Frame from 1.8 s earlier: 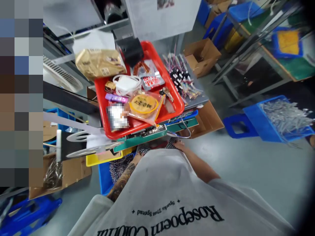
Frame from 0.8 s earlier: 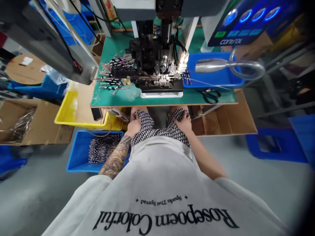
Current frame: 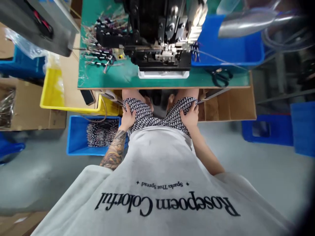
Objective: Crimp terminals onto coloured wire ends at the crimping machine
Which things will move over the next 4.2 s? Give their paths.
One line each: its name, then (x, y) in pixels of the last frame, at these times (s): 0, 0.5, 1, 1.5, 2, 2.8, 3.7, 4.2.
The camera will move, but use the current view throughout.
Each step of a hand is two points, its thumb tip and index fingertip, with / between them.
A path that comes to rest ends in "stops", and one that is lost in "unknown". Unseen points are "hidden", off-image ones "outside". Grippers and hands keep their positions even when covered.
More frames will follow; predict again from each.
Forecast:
left hand: (136, 111)/(126, 103) (136, 110)/(128, 105) (114, 69)/(108, 60) (115, 68)/(112, 60) (115, 67)/(113, 62) (115, 68)/(113, 62) (135, 88)/(136, 91) (141, 108)/(148, 108)
right hand: (181, 110)/(195, 102) (151, 141)/(141, 139) (149, 132)/(142, 132) (151, 137)/(139, 134) (149, 135)/(129, 131) (141, 113)/(144, 117) (146, 102)/(149, 110) (144, 105)/(145, 112)

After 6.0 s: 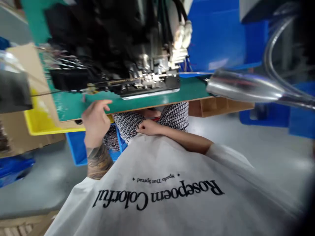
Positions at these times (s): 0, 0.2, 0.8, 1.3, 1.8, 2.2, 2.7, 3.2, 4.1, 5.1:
short black cable with coloured wire ends: hidden hidden (70, 105) (130, 123) (142, 106) (137, 103) (132, 92) (132, 87) stops
left hand: (102, 110)/(110, 106) (89, 98)/(86, 94) (79, 106)/(78, 104) (132, 126)/(134, 126) (149, 117)/(148, 119) (151, 114)/(150, 114) (152, 101)/(150, 101) (150, 95)/(147, 99) (148, 96)/(146, 98) (145, 94)/(145, 96)
right hand: (135, 131)/(144, 133) (141, 130)/(145, 132) (148, 125)/(149, 128) (146, 112)/(147, 118) (149, 103)/(149, 104) (142, 101)/(144, 104) (142, 91)/(143, 94) (147, 88)/(144, 94) (145, 88)/(143, 95) (145, 83)/(145, 96)

